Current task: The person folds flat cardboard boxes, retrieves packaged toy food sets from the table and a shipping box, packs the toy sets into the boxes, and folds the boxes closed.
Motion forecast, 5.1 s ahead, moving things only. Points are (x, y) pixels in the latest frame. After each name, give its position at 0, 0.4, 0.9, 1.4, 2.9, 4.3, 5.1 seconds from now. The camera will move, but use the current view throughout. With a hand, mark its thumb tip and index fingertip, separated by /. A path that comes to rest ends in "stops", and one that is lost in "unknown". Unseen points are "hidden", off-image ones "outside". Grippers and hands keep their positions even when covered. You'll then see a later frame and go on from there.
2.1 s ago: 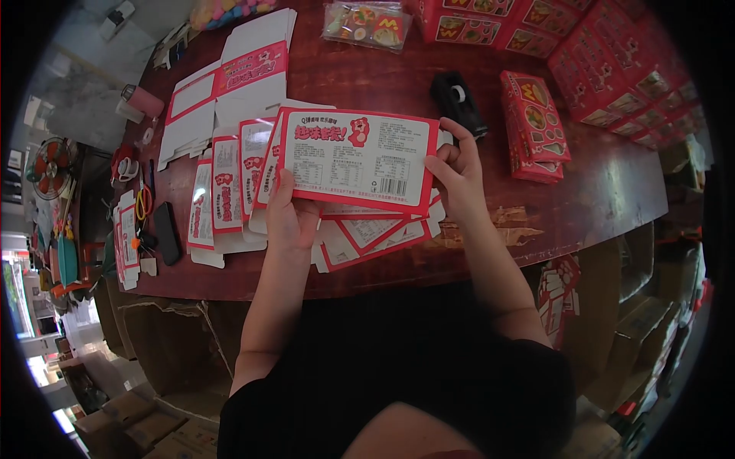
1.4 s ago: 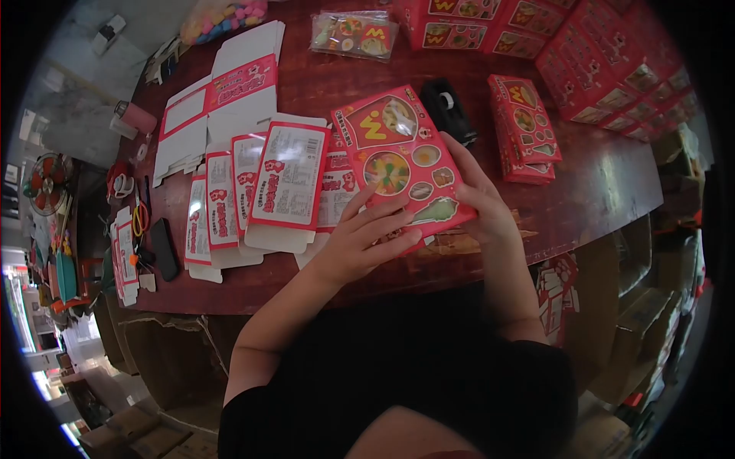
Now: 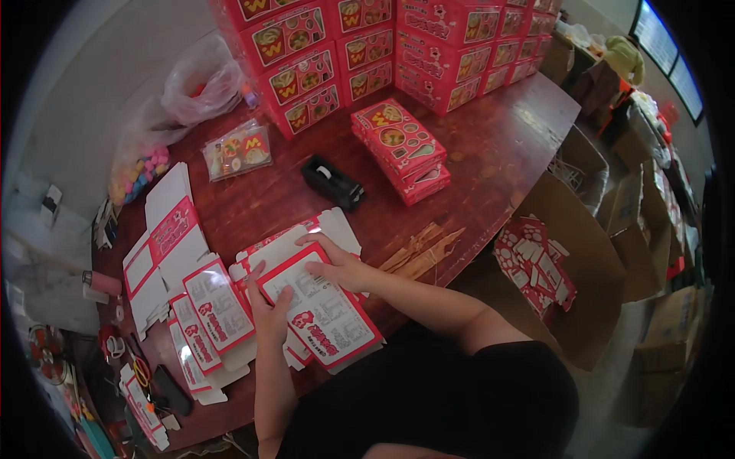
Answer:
pink toy food box: (320, 305) (328, 307) (327, 312) (323, 312) (305, 235) (326, 317) (321, 316)
left hand: (288, 287)/(264, 264) (279, 286)/(274, 280) (273, 273)/(276, 267) (276, 278)/(276, 270) (270, 286)/(234, 278) (278, 292)/(267, 288) (273, 298)/(275, 296)
right hand: (308, 266)/(299, 245) (314, 262)/(313, 257) (301, 263)/(300, 253) (297, 267)/(294, 263) (352, 213)/(342, 200) (312, 275)/(303, 260) (310, 266)/(301, 262)

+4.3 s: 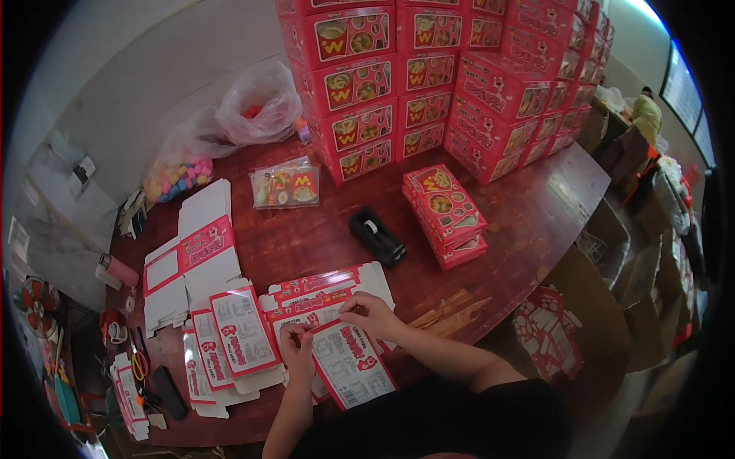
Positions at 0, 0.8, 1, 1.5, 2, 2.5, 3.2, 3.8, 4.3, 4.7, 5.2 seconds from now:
pink toy food box: (349, 361) (342, 361) (321, 357) (311, 356) (317, 359) (324, 364) (291, 299) (296, 300) (305, 300) (309, 302) (311, 298)
left hand: (310, 332)/(299, 326) (305, 338)/(306, 335) (272, 328)/(279, 328) (262, 324)/(272, 324) (296, 314)/(300, 316) (314, 316)/(315, 316) (239, 320)/(236, 310) (245, 326)/(243, 317) (252, 324)/(250, 315) (257, 325)/(260, 313) (261, 323)/(265, 312)
right hand: (346, 322)/(340, 307) (349, 315)/(340, 309) (392, 242)/(392, 234) (402, 238)/(401, 237) (364, 306)/(353, 295) (329, 319)/(316, 296) (394, 241)/(396, 239) (399, 257)/(399, 257) (361, 294)/(356, 259) (358, 283)/(351, 270) (372, 273)/(368, 252)

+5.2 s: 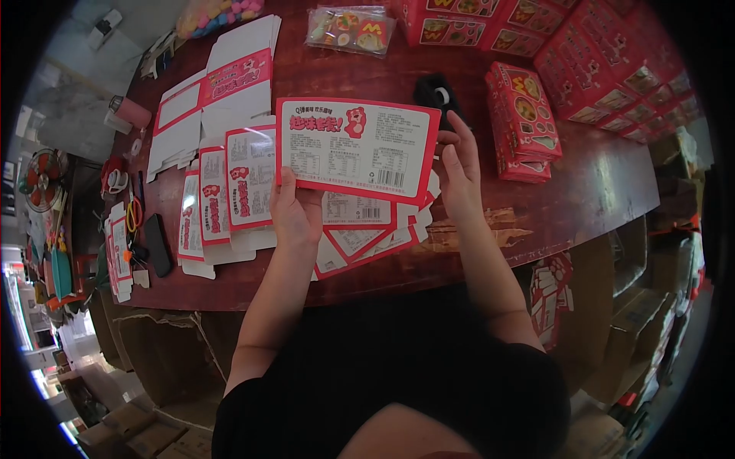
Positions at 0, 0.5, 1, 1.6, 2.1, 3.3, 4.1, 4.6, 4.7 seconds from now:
pink toy food box: (357, 149) (355, 158) (368, 140) (538, 97) (527, 103) stops
pink toy food box: (250, 178) (250, 178) (250, 178) (258, 175) (229, 164) (375, 227) (350, 152) (377, 214) (378, 208)
left hand: (283, 167)/(292, 155) (280, 170)/(287, 156) (365, 205)/(372, 200) (264, 179)/(223, 152) (218, 157)/(179, 131) (352, 170)/(343, 159) (267, 156)/(265, 145) (358, 206)/(353, 184) (365, 205)/(355, 191)
right hand: (446, 144)/(445, 119) (433, 155)/(441, 130) (459, 147)/(425, 126) (563, 126)/(572, 116) (467, 154)/(496, 119) (392, 165)/(394, 160) (411, 196)/(409, 163) (402, 201)/(393, 176) (398, 190)/(406, 152)

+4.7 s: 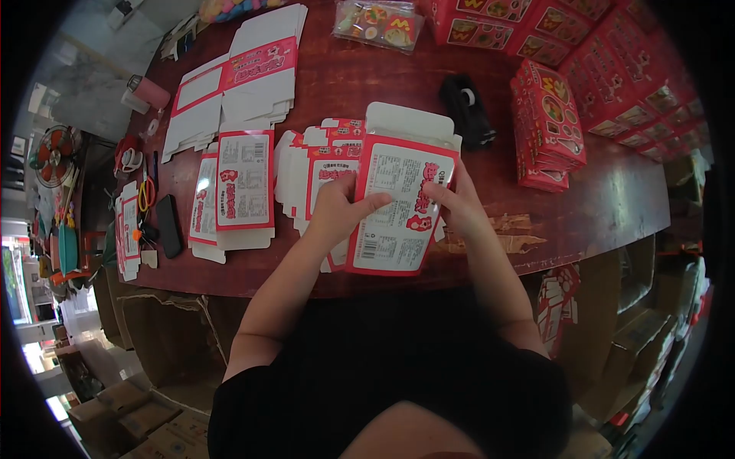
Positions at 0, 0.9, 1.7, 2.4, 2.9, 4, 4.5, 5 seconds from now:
pink toy food box: (401, 204) (391, 233) (390, 234) (356, 219) (359, 220) (367, 219) (349, 137) (355, 140)
left hand: (387, 200)/(377, 185) (375, 187)/(359, 173) (353, 192)/(359, 184) (311, 155)/(325, 157) (320, 155)/(329, 157) (347, 151)/(345, 149) (274, 148)/(287, 140) (282, 153)/(294, 141)
right hand: (422, 188)/(431, 150) (409, 183)/(413, 168) (415, 180)/(407, 172) (491, 125)/(489, 123) (488, 150)/(487, 148) (447, 137)/(439, 125) (491, 127)/(490, 127) (493, 139)/(490, 138)

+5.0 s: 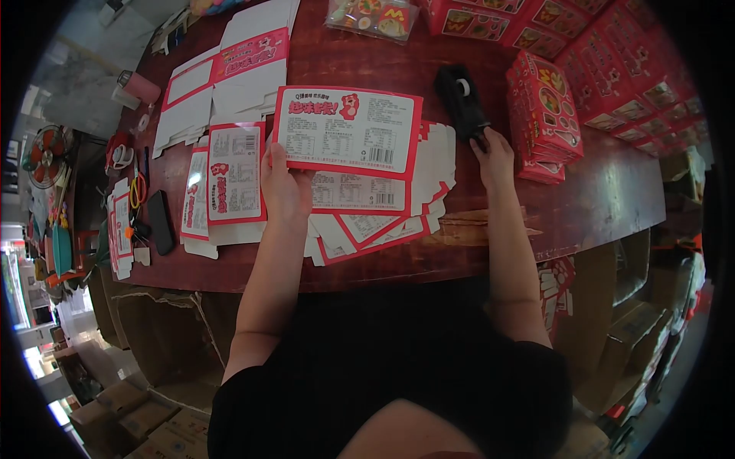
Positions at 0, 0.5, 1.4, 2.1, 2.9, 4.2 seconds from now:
pink toy food box: (348, 131) (358, 134) (398, 136) (551, 97) stops
pink toy food box: (237, 172) (237, 172) (237, 172) (229, 165) (391, 215) (390, 219)
left hand: (273, 144)/(285, 133) (282, 145)/(293, 138) (396, 208)/(406, 196) (214, 155)/(184, 131) (373, 172)/(354, 155) (378, 184)/(377, 159)
right hand: (489, 130)/(485, 129) (449, 153)/(460, 110) (459, 151)/(447, 108) (543, 117)/(562, 95) (417, 156)/(415, 134) (424, 137)/(419, 141)

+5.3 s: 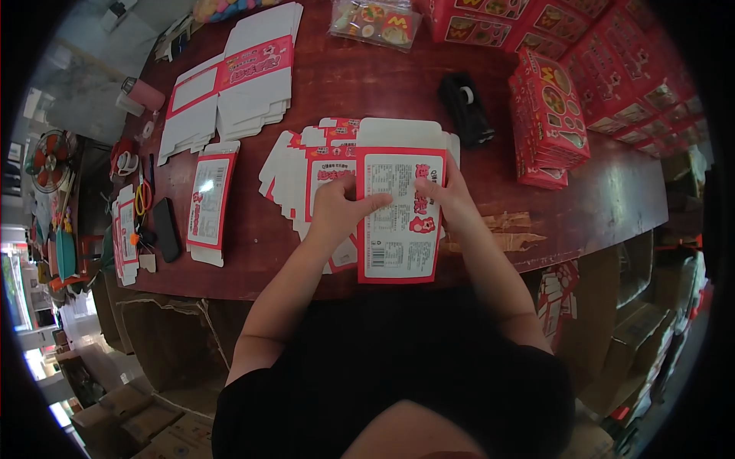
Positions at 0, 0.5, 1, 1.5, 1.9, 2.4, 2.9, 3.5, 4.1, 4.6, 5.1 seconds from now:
pink toy food box: (401, 213) (394, 234) (393, 236) (393, 236) (395, 238) (354, 215) (356, 220) (365, 218) (361, 236) (368, 232) (351, 152)
left hand: (388, 201)/(373, 186) (369, 192)/(362, 180) (378, 189)/(357, 173) (365, 197)/(367, 182) (370, 197)/(368, 189) (303, 150)/(317, 159) (305, 156)/(323, 163) (315, 149)/(331, 158) (364, 157)/(363, 168) (373, 161)/(375, 169) (273, 145)/(271, 139)
right hand: (413, 182)/(420, 148) (413, 178)/(405, 171) (408, 183)/(410, 176) (422, 175)/(414, 176) (415, 194)/(405, 179) (490, 126)/(490, 121) (492, 128)/(493, 126) (488, 139)/(485, 139) (409, 188)/(399, 123) (389, 167)/(371, 149) (485, 127)/(486, 126)

